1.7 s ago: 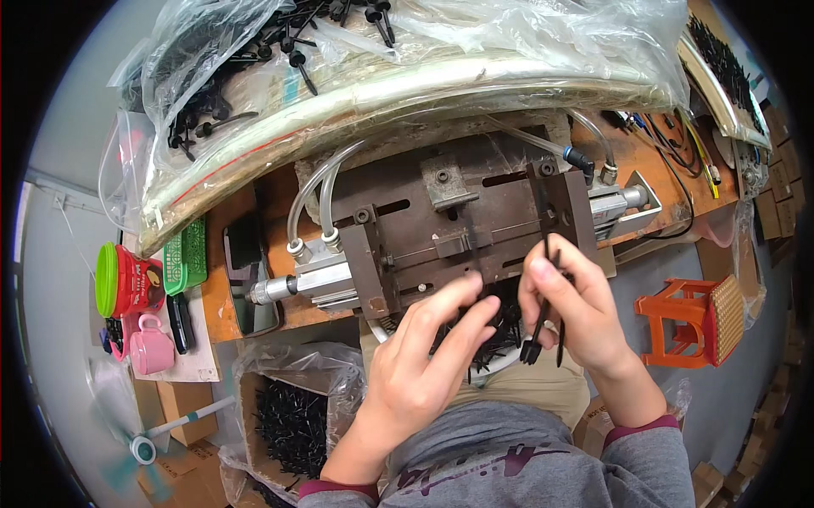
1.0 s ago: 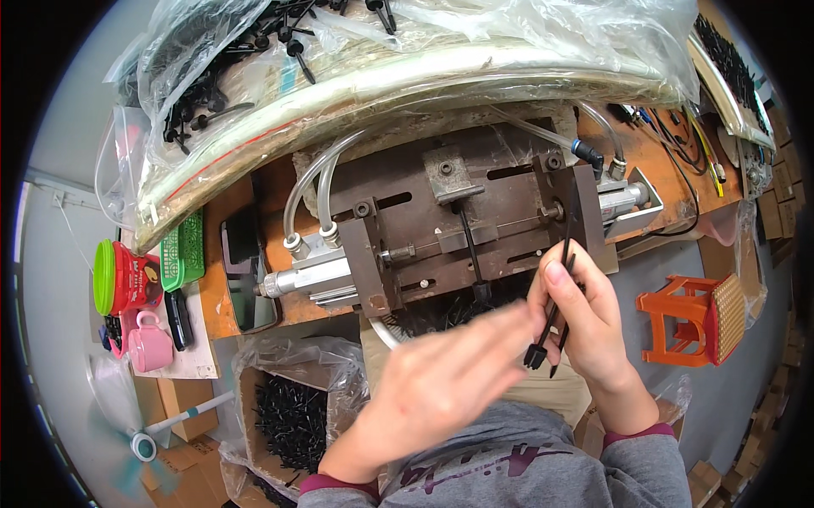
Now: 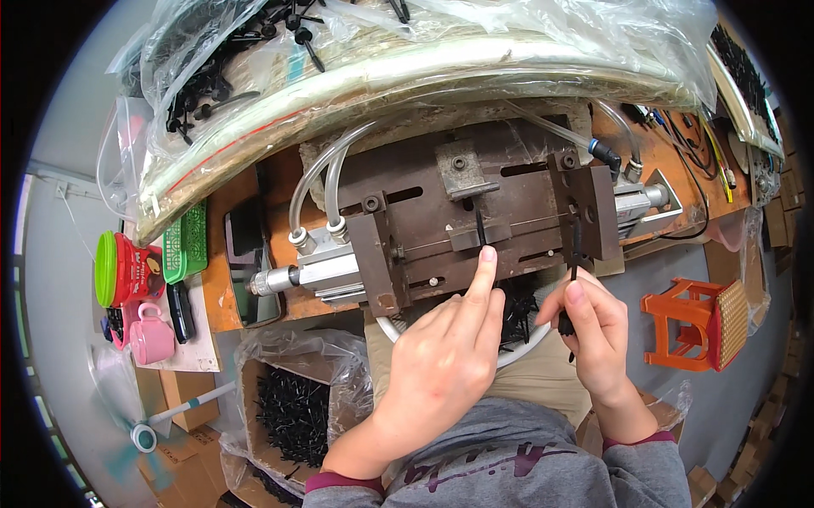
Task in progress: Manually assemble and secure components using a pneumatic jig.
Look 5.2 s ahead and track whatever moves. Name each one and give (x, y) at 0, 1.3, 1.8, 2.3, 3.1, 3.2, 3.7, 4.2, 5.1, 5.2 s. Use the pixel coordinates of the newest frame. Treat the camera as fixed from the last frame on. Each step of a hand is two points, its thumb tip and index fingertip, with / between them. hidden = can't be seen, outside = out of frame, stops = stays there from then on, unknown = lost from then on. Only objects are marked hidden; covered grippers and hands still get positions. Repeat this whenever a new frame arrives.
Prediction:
bunch of black plastic stakes: (571, 292) (584, 333) (556, 270) (476, 226) hidden hidden hidden hidden hidden hidden
black plastic stake: (309, 47) (309, 47) (309, 47) (309, 47) outside (273, 80) (477, 230) (478, 222) hidden hidden
bunch of black plastic stakes: outside outside outside outside outside (402, 7) outside (616, 232) (605, 258) (596, 264)
left hand: (484, 321)/(489, 299) (487, 310)/(487, 283) (485, 307)/(483, 269) (281, 76)/(292, 43) (244, 41)/(284, 4) (288, 148)/(318, 53) (491, 325)/(487, 301) (494, 307)/(490, 283) (488, 314)/(491, 287) (508, 315)/(509, 288)
right hand: (567, 286)/(543, 318) (595, 304)/(578, 234) (563, 315)/(576, 299) (489, 299)/(486, 272) outside outside outside (592, 236)/(602, 231) (600, 266)/(569, 266) (593, 281)/(564, 272)

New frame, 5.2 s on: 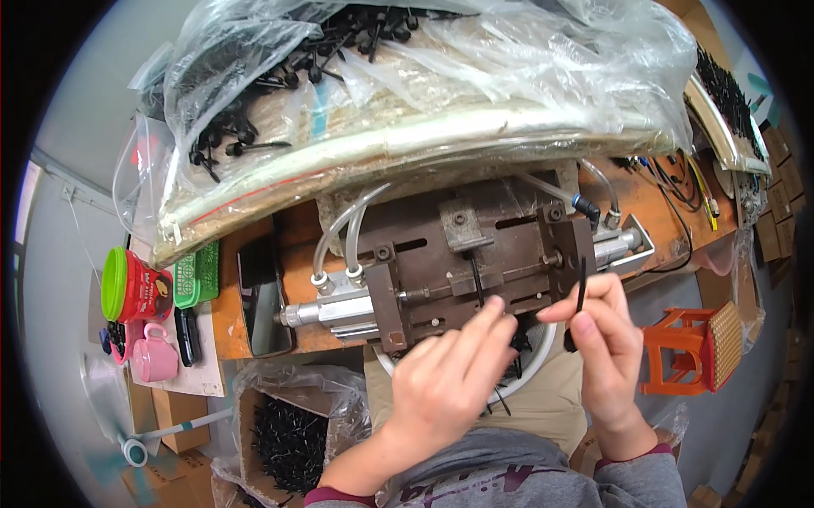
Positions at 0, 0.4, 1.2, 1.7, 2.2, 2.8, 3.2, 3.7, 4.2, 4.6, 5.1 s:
bunch of black plastic stakes: (579, 302) (434, 292) (491, 326) (465, 290) (472, 258) hidden hidden hidden hidden hidden hidden
black plastic stake: hidden hidden hidden hidden (437, 75) (489, 279) (462, 278) (479, 262) hidden hidden hidden
bunch of black plastic stakes: hidden hidden hidden hidden hidden (423, 75) (423, 75) (446, 69) (531, 33) (517, 226) (565, 216)
left hand: (502, 349)/(503, 325) (452, 363)/(454, 333) (470, 397)/(481, 380) (478, 367)/(479, 348) (481, 333)/(482, 317) (510, 351)/(499, 288) (486, 360)/(475, 323) (490, 338)/(488, 318) (509, 336)/(500, 296) (471, 293)/(480, 273) (494, 387)/(500, 366)
right hand: (575, 317)/(550, 310) (475, 179)/(452, 171) (422, 67)/(402, 64) (447, 76)/(449, 51) (451, 85)/(459, 76) (538, 246)/(522, 238) (431, 85)/(406, 54) (455, 90)/(455, 63) (509, 38)/(503, 29) (490, 237)/(494, 204) (557, 214)/(550, 189)

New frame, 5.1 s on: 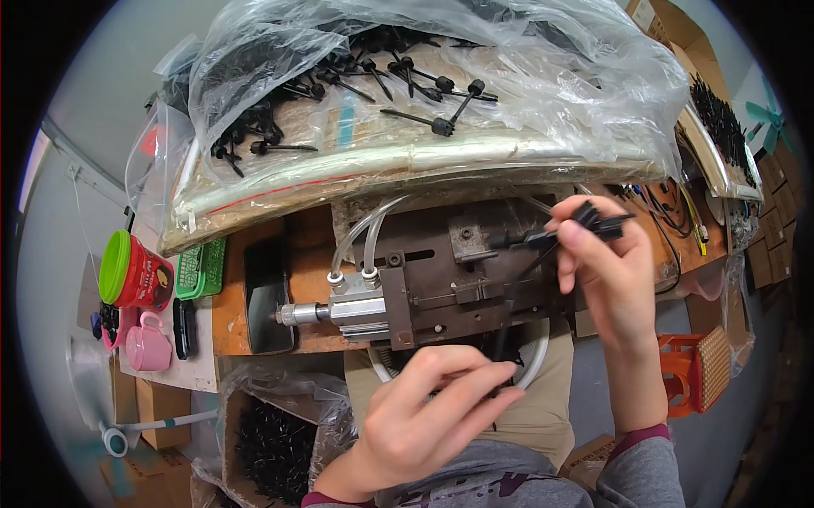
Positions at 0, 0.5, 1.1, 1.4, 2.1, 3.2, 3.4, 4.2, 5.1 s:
bunch of black plastic stakes: (566, 232) (572, 296) (542, 305) (589, 287) (562, 308) (601, 274) (612, 279) (478, 278) hidden
black plastic stake: (504, 333) (480, 282) (488, 312) hidden hidden hidden hidden hidden hidden
black plastic stake: hidden hidden hidden hidden hidden (512, 332) (480, 285) hidden hidden
black plastic stake: (426, 122) (426, 122) (426, 122) (426, 122) (426, 122) (426, 122) (426, 122) (426, 122) (464, 239)
bunch of black plastic stakes: (448, 89) (448, 89) (448, 89) (448, 89) (448, 89) (448, 89) (448, 89) (448, 89) (427, 97)
left hand: (496, 388)/(504, 365) (487, 352)/(489, 331) (511, 387)/(510, 348) (496, 365)/(491, 345) (531, 388)/(537, 342) (508, 386)/(508, 360) (488, 357)/(487, 338) (419, 123)/(387, 82) (463, 307)/(478, 266)
right hand: (559, 231)/(553, 209) (558, 322)/(566, 300) (539, 352)/(533, 328) (578, 302)/(588, 288) (540, 330)/(536, 321) (608, 268)/(584, 255) (640, 290)/(594, 237) (500, 352)/(497, 343) (459, 101)/(408, 90)

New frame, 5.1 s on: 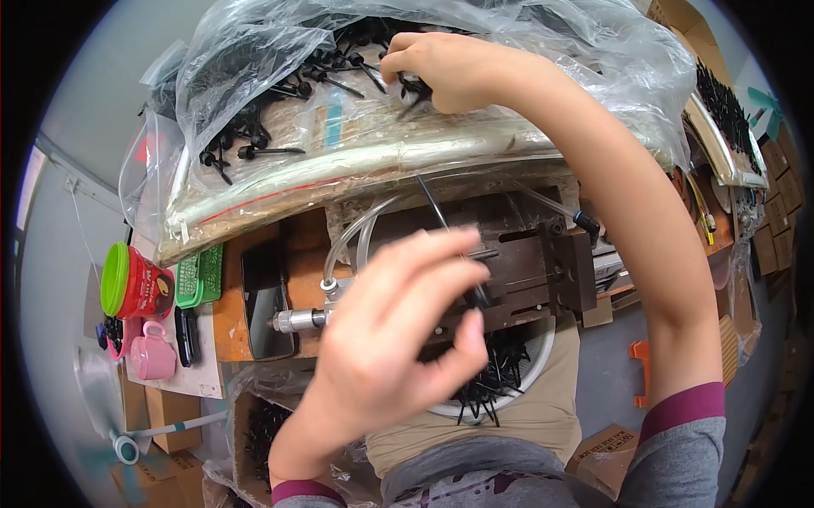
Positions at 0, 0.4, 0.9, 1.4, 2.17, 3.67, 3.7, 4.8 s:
black plastic stake: (455, 244) (482, 289) (477, 276) (481, 286) hidden hidden hidden hidden
bunch of black plastic stakes: (415, 89) (474, 96) (547, 88) (522, 157) (514, 394) (482, 304) (486, 302) (565, 308)
black plastic stake: hidden hidden hidden hidden hidden (456, 297) (456, 297) (479, 278)
left hand: (458, 314)/(471, 273) (496, 373)/(499, 351) (491, 352)/(488, 332) (477, 323)/(487, 308) (459, 431)/(459, 387) (480, 352)/(497, 330) (478, 355)/(497, 333) (484, 356)/(489, 329)
right hand: (448, 91)/(394, 83) (478, 98)/(459, 87) (548, 77)/(524, 61) (538, 154)/(509, 124) (539, 385)/(523, 365) (516, 357)/(500, 303) (517, 362)/(503, 305) (532, 364)/(558, 331)

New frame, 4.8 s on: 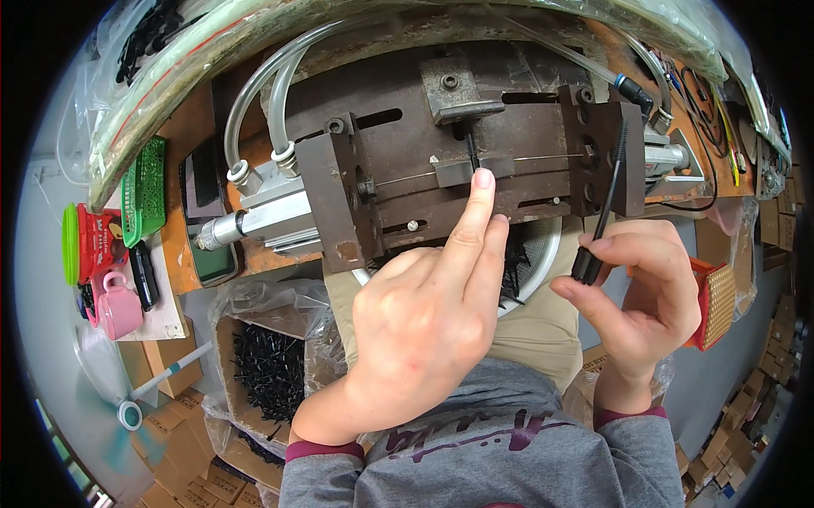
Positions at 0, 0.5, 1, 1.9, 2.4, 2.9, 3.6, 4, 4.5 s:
bunch of black plastic stakes: (605, 210) (478, 166) (476, 154) hidden hidden hidden hidden hidden hidden
black plastic stake: hidden hidden hidden (454, 348) (496, 192) (475, 150) hidden hidden hidden
left hand: (480, 264)/(487, 226) (455, 355)/(464, 336) (431, 273)/(431, 266) (447, 346)/(469, 339) (455, 334)/(463, 299) (460, 315)/(484, 281) (454, 262)/(481, 236) (484, 360)/(520, 317) outside
right hand: (549, 284)/(592, 243) (497, 271)/(505, 251) (499, 254)/(504, 238) (479, 395)/(481, 374) (508, 293)/(511, 262) (509, 256)/(504, 238) (579, 255)/(597, 246) outside (472, 54)/outside

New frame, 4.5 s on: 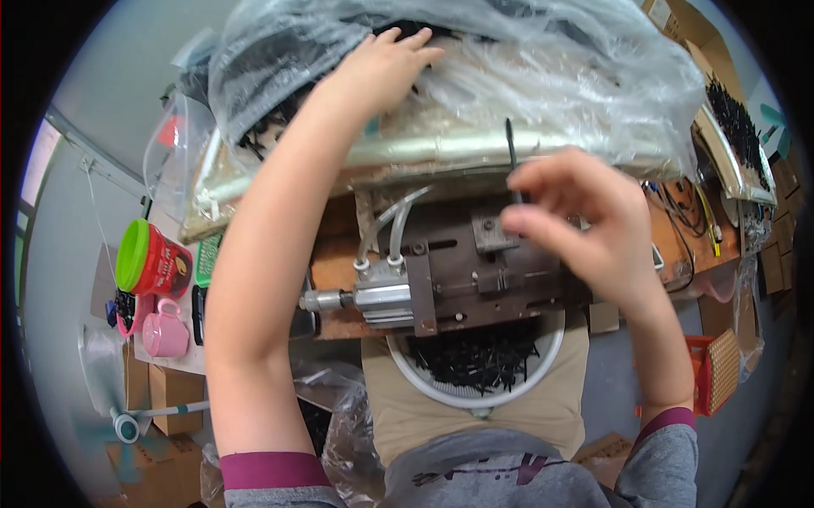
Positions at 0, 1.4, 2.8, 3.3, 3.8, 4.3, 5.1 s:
black plastic stake: hidden (482, 102) (503, 271) hidden hidden hidden hidden
black plastic stake: hidden (389, 110) (401, 109) (260, 231) (348, 300) (381, 292) (460, 311)
heap of black plastic stakes: hidden hidden hidden (302, 97) (286, 87) (311, 89) (430, 82)
left hand: (385, 73)/(436, 48) (499, 361)/(504, 341) (374, 120)/(377, 103) (315, 293)/(265, 283) (376, 355)/(340, 330) (399, 364)/(369, 338) (470, 375)/(464, 350)
right hand: (509, 224)/(520, 190) (502, 114)/(509, 99) (513, 336)/(514, 326) (351, 93)/(348, 83) (234, 105)/(264, 41) (262, 119)/(276, 58) (467, 104)/(418, 54)

